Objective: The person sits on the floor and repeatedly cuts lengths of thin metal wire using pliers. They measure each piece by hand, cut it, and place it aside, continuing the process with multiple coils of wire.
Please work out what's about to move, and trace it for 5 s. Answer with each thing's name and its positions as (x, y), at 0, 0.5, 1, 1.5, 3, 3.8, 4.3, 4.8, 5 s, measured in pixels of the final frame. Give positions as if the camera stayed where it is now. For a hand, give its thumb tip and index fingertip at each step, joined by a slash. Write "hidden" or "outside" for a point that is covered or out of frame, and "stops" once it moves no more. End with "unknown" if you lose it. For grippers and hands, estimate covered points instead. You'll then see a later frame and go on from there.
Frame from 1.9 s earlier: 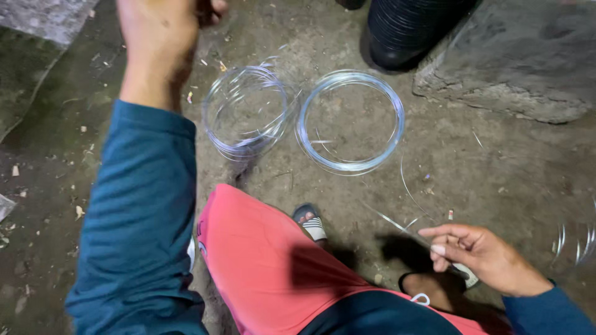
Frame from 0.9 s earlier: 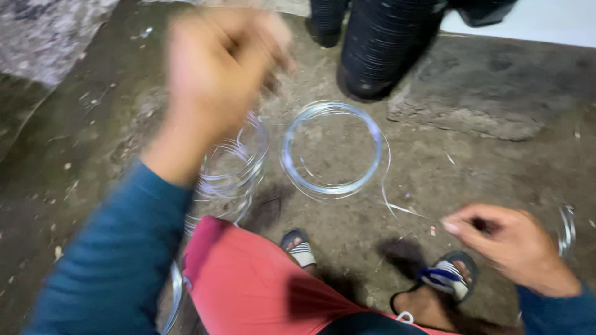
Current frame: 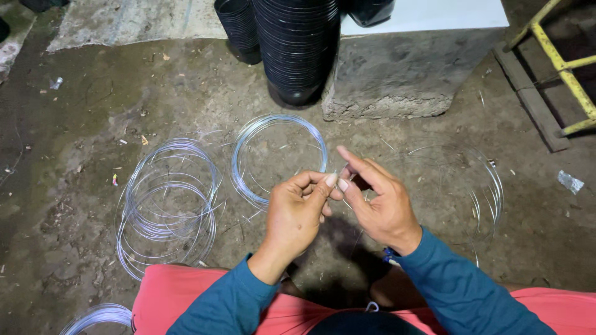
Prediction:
length of thin silver wire: (337, 179) (321, 180) (280, 157) (342, 118) (304, 94) (340, 81) (319, 101) (337, 103) (336, 89)
left hand: (332, 179)/(338, 185) (318, 156)/(324, 160) (271, 95)/(284, 100) (292, 168)/(304, 165) (333, 57)/(343, 61) outside (289, 131)/(294, 104) (294, 135)/(300, 132) (290, 122)/(299, 123)
right hand: (344, 185)/(340, 150) (331, 189)/(319, 165) (286, 174)/(278, 181) (407, 33)/(392, 31) (271, 149)/(256, 145) (293, 97)/(293, 90) (346, 76)/(332, 75) (409, 53)/(390, 50) (420, 34)/(402, 30)

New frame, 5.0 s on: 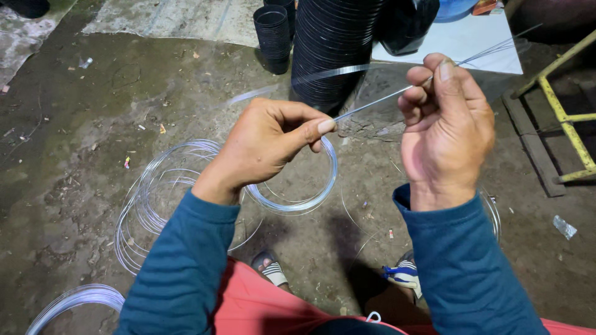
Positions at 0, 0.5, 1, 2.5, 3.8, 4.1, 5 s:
blue and white handled pliers: (395, 274) (395, 274) (395, 274) (395, 274) hidden hidden (370, 279)
length of thin silver wire: (371, 104) (362, 117) (363, 125) (362, 141) (367, 159) (381, 168) (376, 175)
left hand: (327, 126)/(332, 129) (331, 134)/(336, 137) (336, 137)/(338, 145) (336, 157)/(334, 148) (356, 163)/(356, 163) (365, 174)/(365, 177) (364, 179)/(362, 181)
right hand: (452, 69)/(436, 64) (406, 100)/(387, 94) (352, 130)/(344, 129) (400, 129)/(393, 135) (362, 180)/(356, 178) (351, 190)/(344, 186) (382, 280)/(381, 272)

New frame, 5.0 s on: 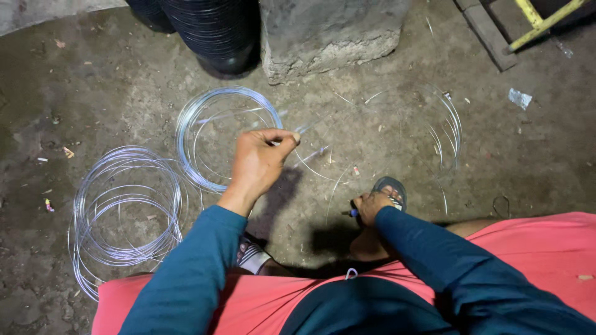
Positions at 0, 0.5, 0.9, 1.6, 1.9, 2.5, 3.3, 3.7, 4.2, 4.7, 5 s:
blue and white handled pliers: (354, 212) (330, 166) (321, 159) (320, 162) (325, 161) (347, 197) hidden hidden (358, 213) stops
length of thin silver wire: (307, 126) (298, 128) (294, 139) (297, 145) (303, 147) (296, 140) (318, 155) (326, 152) (316, 151) (318, 151) (319, 158)
left hand: (295, 137)/(296, 138) (295, 137)/(294, 137) (300, 142)/(299, 142) (305, 148)/(304, 147) (305, 149)/(305, 149) (297, 143)/(295, 144) (312, 171)/(308, 166) (295, 156)/(294, 154) (311, 170)/(312, 167) (308, 180)/(307, 175) (309, 183)/(308, 177)
right hand: (364, 211)/(363, 202) (329, 184)/(335, 194) (318, 175)/(322, 179) (318, 174)/(322, 173) (323, 172)/(330, 183) (354, 208)/(360, 205) (319, 157)/(317, 161) (328, 164)/(328, 169) (315, 186)/(313, 185) (343, 163)/(344, 162) (324, 145)/(323, 150)

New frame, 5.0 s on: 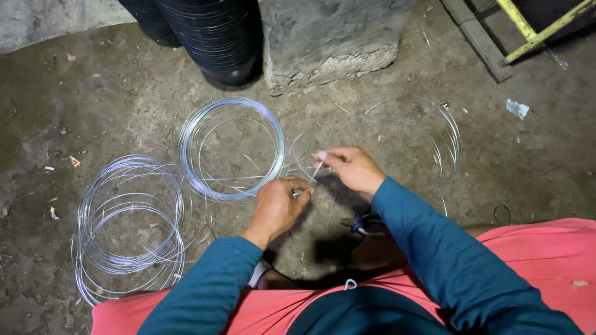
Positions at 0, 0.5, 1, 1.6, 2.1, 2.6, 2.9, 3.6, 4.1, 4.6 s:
loose coil of silver wire: (129, 224) (129, 224) (126, 218) (140, 245) (63, 264) (63, 264) (63, 264) (52, 257) (42, 249) outside
length of thin silver wire: (319, 168) (331, 162) (455, 116) (426, 148) (426, 148) (426, 148) (426, 148) hidden hidden hidden
length of thin silver wire: hidden hidden (185, 184) (165, 158) (199, 163) (176, 168) (169, 154) (342, 19) outside outside
left hand: (310, 193)/(309, 187) (304, 204)/(303, 198) (188, 194)/(185, 186) (151, 174)/(150, 166) (181, 174)/(184, 167) (152, 181)/(157, 174) (144, 164)/(148, 157) unknown
right hand: (324, 156)/(322, 161) (346, 137)/(337, 137) (470, 84)/(461, 85) (468, 152)/(469, 151) (287, 152)/(280, 135) (214, 152)/(202, 126) (191, 149)/(188, 145) (381, 72)/(372, 78) (282, 102)/(273, 104) (66, 98)/(68, 95)

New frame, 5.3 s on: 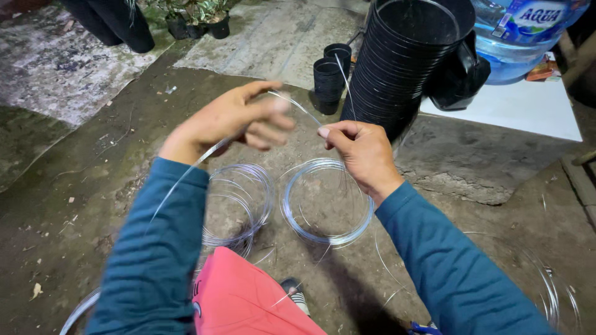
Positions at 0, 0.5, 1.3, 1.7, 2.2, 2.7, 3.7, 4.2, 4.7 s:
loose coil of silver wire: (233, 207) (233, 207) (233, 207) (233, 207) (233, 207) (233, 207) (244, 217) (221, 221) (217, 220)
length of thin silver wire: (300, 108) (331, 99) (334, 169) (347, 195) (380, 181) (376, 185) (307, 125) (278, 44) (328, 101)
left hand: (275, 108)/(279, 90) (245, 86)/(232, 77) (333, 156)/(349, 153) (346, 175)/(359, 185) (368, 190)/(379, 196) (366, 194)/(375, 200) (248, 24)/(258, 34) (270, 39)/(292, 41) (279, 7)/(271, 16)
right hand: (324, 132)/(321, 135) (344, 125)/(341, 126) (328, 188)/(329, 199) (382, 183)/(371, 166) (381, 184)/(374, 182) (378, 187)/(377, 165) (309, 60)/(295, 66) unknown

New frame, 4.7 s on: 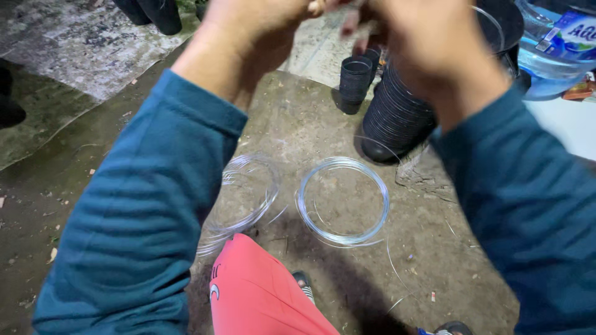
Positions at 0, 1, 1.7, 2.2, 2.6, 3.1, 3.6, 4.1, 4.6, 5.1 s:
blue and white handled pliers: (426, 331) (426, 331) (426, 331) (426, 331) (426, 331) (426, 331) outside outside outside (428, 312)
loose coil of silver wire: (242, 197) (231, 212) stops
length of thin silver wire: (370, 92) (421, 174) (446, 206) (448, 208) (440, 211) (430, 212) (410, 203) (418, 237) (438, 235) (430, 238)
left hand: (331, 1)/(322, 10) (379, 152)/(399, 181) (389, 215)/(394, 203) (401, 209)/(399, 206) (401, 212)/(398, 210) (402, 212)/(399, 211) (395, 210)/(396, 210) (406, 238)/(407, 241) (421, 241)/(419, 242) (421, 243)/(419, 247)

